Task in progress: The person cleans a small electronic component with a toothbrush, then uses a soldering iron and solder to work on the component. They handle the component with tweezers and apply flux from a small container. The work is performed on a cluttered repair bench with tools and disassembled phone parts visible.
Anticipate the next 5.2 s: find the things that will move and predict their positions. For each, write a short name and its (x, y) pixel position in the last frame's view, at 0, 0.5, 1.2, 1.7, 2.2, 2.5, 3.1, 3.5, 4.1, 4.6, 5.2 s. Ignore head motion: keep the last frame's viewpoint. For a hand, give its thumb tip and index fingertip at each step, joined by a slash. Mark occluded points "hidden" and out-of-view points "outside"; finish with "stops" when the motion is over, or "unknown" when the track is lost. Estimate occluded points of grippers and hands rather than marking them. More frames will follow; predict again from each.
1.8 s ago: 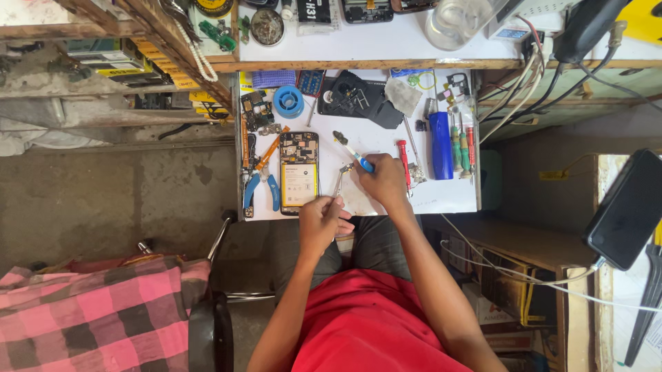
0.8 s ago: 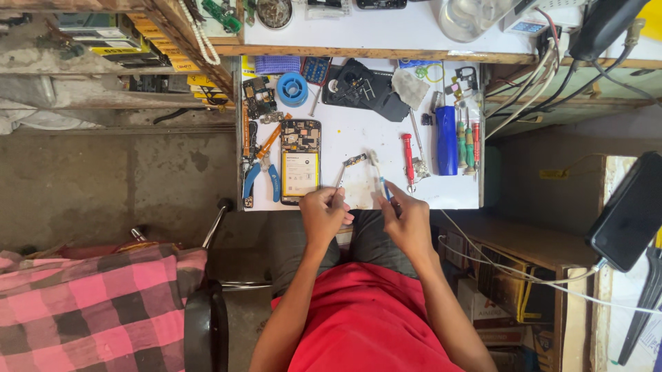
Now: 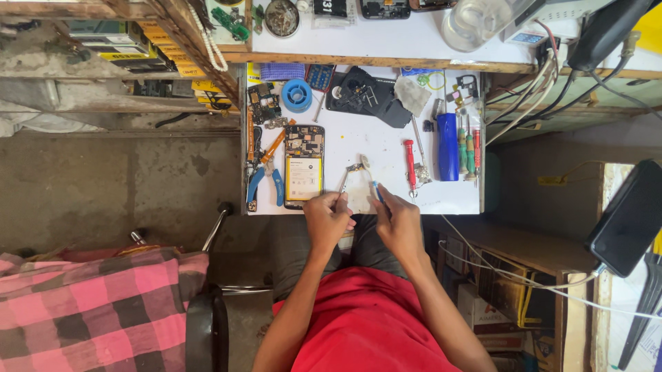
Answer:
blue and white toothbrush: (373, 187) (372, 190) (369, 196) (362, 197) (359, 197) (371, 195) (371, 194) (365, 202) (360, 191) (378, 187) (387, 183)
small circuit board strip: (357, 167) (359, 168) (359, 168) (359, 168) (359, 169) (356, 169) (356, 168) (358, 168) (360, 165) (357, 165) (345, 158)
right hand: (377, 201)/(380, 184) (376, 205)/(378, 188) (371, 212)/(373, 194) (365, 213)/(368, 195) (361, 214)/(362, 194) (370, 209)/(375, 192) (370, 210)/(375, 193) (366, 218)/(370, 199) (364, 208)/(366, 190) (378, 202)/(383, 184) (386, 197)/(391, 179)

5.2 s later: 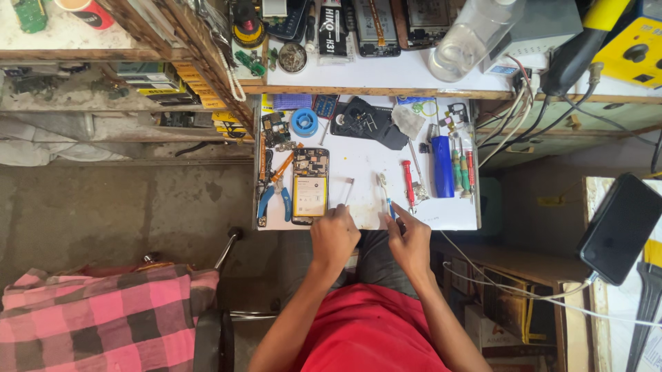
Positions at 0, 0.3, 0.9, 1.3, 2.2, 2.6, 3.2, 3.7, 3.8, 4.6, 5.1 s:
blue and white toothbrush: (390, 205) (391, 207) (373, 213) (377, 210) (381, 207) (380, 206) (380, 207) (379, 208) (376, 213) (381, 209) (381, 208)
metal tweezers: (345, 196) (360, 202) (341, 192) (343, 203) (345, 203) (346, 203) (342, 202) (344, 205) stops
small circuit board strip: (350, 181) (357, 185) (357, 185) (358, 187) (359, 187) (358, 187) (357, 186) (357, 189) stops
left hand: (347, 208)/(345, 215) (362, 214)/(355, 219) (342, 200)/(341, 213) (344, 207)/(347, 219) (347, 210)/(351, 219) (347, 213)/(351, 222) (343, 208)/(347, 218) (346, 212)/(349, 219) stops
right hand: (389, 218)/(394, 201) (390, 220)/(395, 203) (374, 226)/(379, 211) (376, 222)/(382, 206) (382, 220)/(385, 203) (381, 219)/(383, 203) (382, 219)/(384, 202) (380, 221)/(383, 205) (377, 225)/(381, 209) (380, 223)/(385, 206) (381, 222)/(385, 205)

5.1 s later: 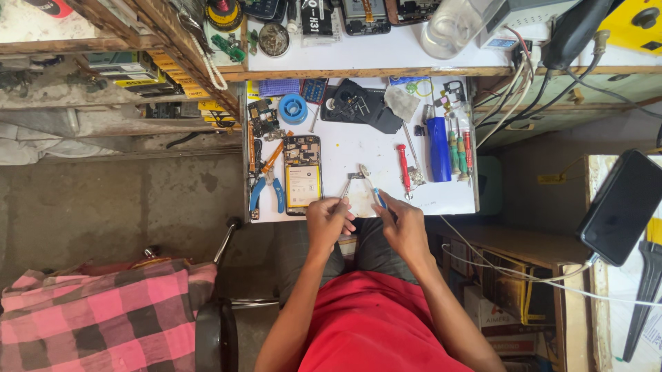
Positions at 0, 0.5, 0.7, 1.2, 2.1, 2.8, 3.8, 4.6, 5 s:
blue and white toothbrush: (378, 193) (378, 202) (377, 204) (380, 196) (364, 197) (375, 192) (384, 193) (391, 182) (400, 178)
metal tweezers: (344, 191) (345, 190) (345, 190) (345, 192) (345, 193) (346, 192) (345, 191) (333, 167) (342, 173)
left hand: (346, 200)/(351, 207) (347, 199)/(352, 208) (348, 199)/(352, 207) (348, 199)/(351, 207) (348, 200)/(352, 207) (350, 199)/(353, 207) (349, 200)/(352, 208) (333, 184)/(331, 176) (349, 189)/(351, 181)
right hand: (378, 207)/(382, 190) (378, 217)/(383, 199) (378, 218)/(381, 200) (379, 209)/(385, 191) (369, 211)/(371, 194) (378, 207)/(382, 188) (385, 206)/(389, 189) (385, 192)/(396, 176) (354, 205)/(355, 197)

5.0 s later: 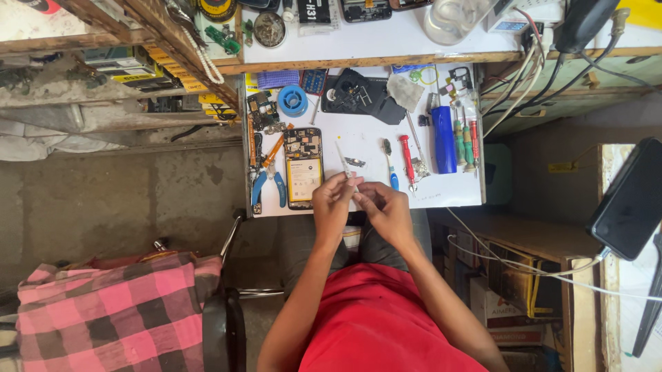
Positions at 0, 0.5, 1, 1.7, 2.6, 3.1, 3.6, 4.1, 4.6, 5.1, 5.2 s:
metal tweezers: (344, 165) (374, 169) (366, 147) (327, 138) stops
yellow soldering iron: hidden hidden hidden hidden hidden hidden hidden hidden hidden (574, 58) (536, 93)
left hand: (352, 181)/(355, 173) (353, 172)/(351, 155) (352, 176)/(357, 168) (352, 192)/(357, 185) (347, 177)/(346, 168) (345, 181)/(345, 173) (342, 182)/(342, 174) (343, 181)/(343, 172) (345, 176)/(345, 168) stops
right hand: (357, 197)/(359, 189) (380, 192)/(382, 189) (375, 169)/(380, 168) (342, 162)/(347, 160) outside outside outside outside outside (604, 95)/(589, 86) (564, 126)/(548, 121)

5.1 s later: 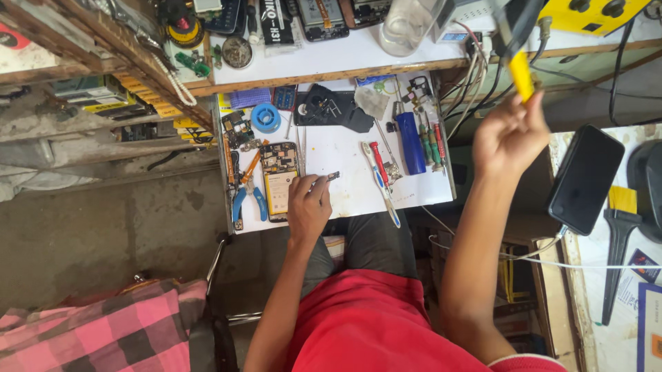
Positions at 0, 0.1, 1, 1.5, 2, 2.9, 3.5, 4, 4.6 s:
blue and white toothbrush: (380, 184) (380, 184) (380, 184) (365, 169) (379, 161) (371, 161) stops
yellow soldering iron: (516, 62) (489, 95) (389, 186) (416, 180) (423, 181) (403, 181) (398, 189) (380, 184) (392, 172)
left hand: (326, 184)/(326, 178) (328, 185)/(326, 178) (330, 190)/(328, 180) (374, 190)/(364, 185) (388, 180)/(379, 172) (404, 193)/(400, 189) (403, 202)/(401, 195) (374, 203)/(371, 190) (308, 167)/(302, 157)
right hand: (547, 92)/(532, 85) (518, 122)/(503, 119) (418, 204)/(411, 197) (439, 202)/(432, 194) (449, 205)/(442, 196) (426, 212)/(424, 197) (430, 200)/(411, 192) (403, 195)/(389, 188) (414, 185)/(405, 177)

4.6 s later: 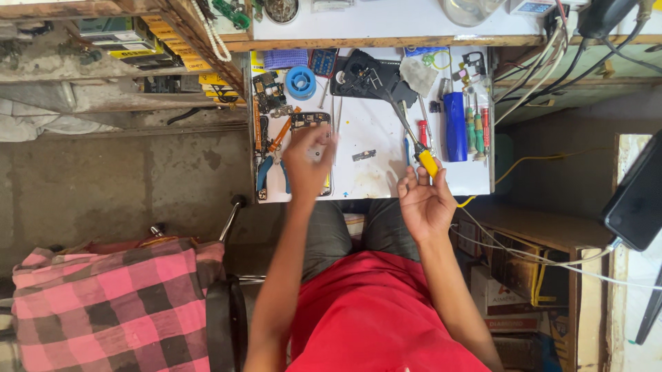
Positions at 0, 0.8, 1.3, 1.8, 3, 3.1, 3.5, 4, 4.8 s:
yellow soldering iron: (423, 155) (409, 150) (407, 154) (385, 145) (360, 130) stops
left hand: (336, 140)/(330, 129) (326, 105)/(315, 102) (322, 101)/(314, 94) (311, 91)/(301, 77) (303, 96)/(295, 77) stops
right hand: (445, 171)/(436, 161) (435, 169)/(426, 157) (434, 170)/(425, 160) (412, 162)/(404, 151) (372, 145)/(373, 132) stops

